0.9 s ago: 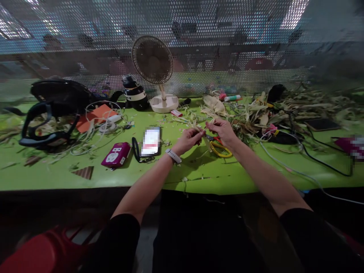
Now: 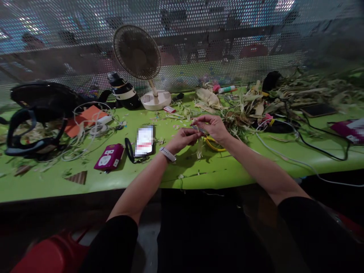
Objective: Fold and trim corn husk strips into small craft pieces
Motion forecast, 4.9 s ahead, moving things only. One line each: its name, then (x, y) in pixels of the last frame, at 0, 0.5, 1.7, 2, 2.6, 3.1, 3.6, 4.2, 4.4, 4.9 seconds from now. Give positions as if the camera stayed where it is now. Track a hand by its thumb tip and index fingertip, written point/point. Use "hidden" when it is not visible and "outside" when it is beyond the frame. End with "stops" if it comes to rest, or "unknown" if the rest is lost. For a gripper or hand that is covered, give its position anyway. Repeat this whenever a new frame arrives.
left hand: (204, 135)/(202, 140) (200, 128)/(198, 134) (200, 128)/(200, 126) (197, 122)/(192, 131) (199, 126)/(195, 132) (198, 125)/(194, 134) (196, 123)/(191, 131) (195, 123)/(196, 130) (200, 130)/(201, 126) (199, 132)/(200, 133)
right hand: (192, 123)/(193, 125) (196, 123)/(208, 129) (198, 119)/(203, 118) (196, 120)/(201, 120) (196, 124)/(200, 125) (196, 130)/(199, 133) (198, 127)/(199, 130) (200, 132)/(201, 133) (201, 134)/(204, 136) (200, 129)/(205, 132)

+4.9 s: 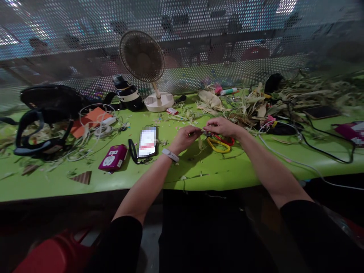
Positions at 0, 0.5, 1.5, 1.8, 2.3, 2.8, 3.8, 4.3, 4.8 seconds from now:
pale corn husk strip: (202, 135) (202, 132) (200, 132) (202, 133) (193, 126) (190, 121) (197, 122) stops
left hand: (202, 133)/(202, 134) (201, 133)/(200, 125) (204, 131)/(203, 130) (204, 133)/(203, 132) (194, 122)/(191, 121) (193, 123)/(189, 120) (197, 125)/(195, 123) (198, 126)/(195, 125) (199, 127)/(197, 128)
right hand: (202, 131)/(207, 134) (205, 132)/(209, 134) (197, 125)/(200, 124) (198, 123)/(201, 124) (189, 134)/(194, 135) (192, 129)/(195, 133) (196, 125)/(199, 126) (194, 129)/(200, 126) (196, 125)/(200, 121)

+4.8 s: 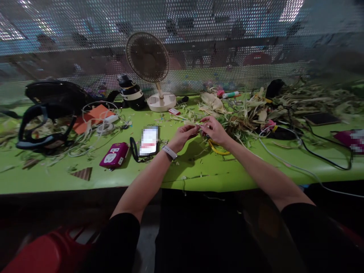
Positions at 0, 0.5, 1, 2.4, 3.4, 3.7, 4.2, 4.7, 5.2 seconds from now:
left hand: (201, 128)/(199, 129) (202, 131)/(201, 128) (197, 125)/(193, 124) (200, 125)/(197, 125) (202, 127)/(198, 126) (196, 122)/(191, 124) (195, 122)/(191, 124) (200, 125)/(199, 125) (196, 125)/(193, 124)

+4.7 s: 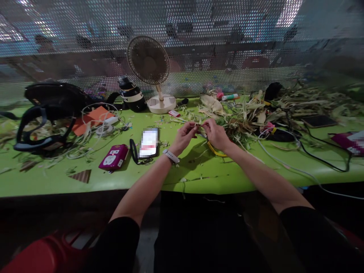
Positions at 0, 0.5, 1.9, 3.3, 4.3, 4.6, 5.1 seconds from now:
pale corn husk strip: (198, 124) (197, 124) (198, 128) (199, 128) (203, 135) (201, 133) (199, 134)
left hand: (200, 128)/(199, 127) (196, 128)/(193, 126) (201, 130)/(193, 128) (199, 131)/(196, 130) (205, 141)/(204, 138) (202, 137)/(201, 133) (199, 131)/(200, 134)
right hand: (202, 126)/(201, 127) (198, 128)/(201, 124) (199, 128)/(200, 129) (200, 132)/(203, 124) (200, 127)/(204, 128) (205, 116)/(209, 126) (198, 126)/(202, 130)

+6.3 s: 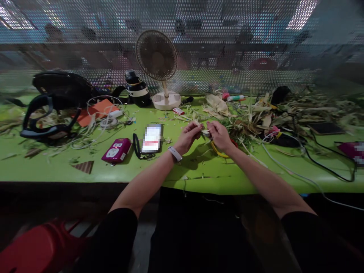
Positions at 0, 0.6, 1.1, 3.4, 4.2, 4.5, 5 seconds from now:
left hand: (205, 126)/(200, 130) (206, 126)/(203, 128) (205, 124)/(204, 130) (204, 128)/(205, 128) (207, 128)/(202, 128) (208, 127)/(202, 134) (211, 134)/(207, 138)

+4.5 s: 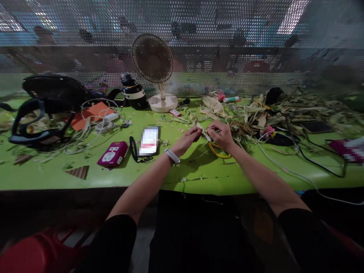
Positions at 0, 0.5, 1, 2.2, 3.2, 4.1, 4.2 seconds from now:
pale corn husk strip: (204, 133) (206, 133) (206, 132) (205, 134) (193, 127) (196, 125) (199, 126)
left hand: (205, 129)/(199, 136) (208, 135)/(204, 139) (206, 135)/(205, 135) (210, 139)/(206, 143) (201, 129)/(197, 126) (199, 126)/(197, 128) (201, 127)/(198, 131)
right hand: (207, 128)/(210, 133) (201, 128)/(205, 130) (202, 126)/(208, 129) (205, 120)/(207, 128) (195, 139)/(197, 142) (200, 139)/(203, 142) (200, 139)/(202, 141)

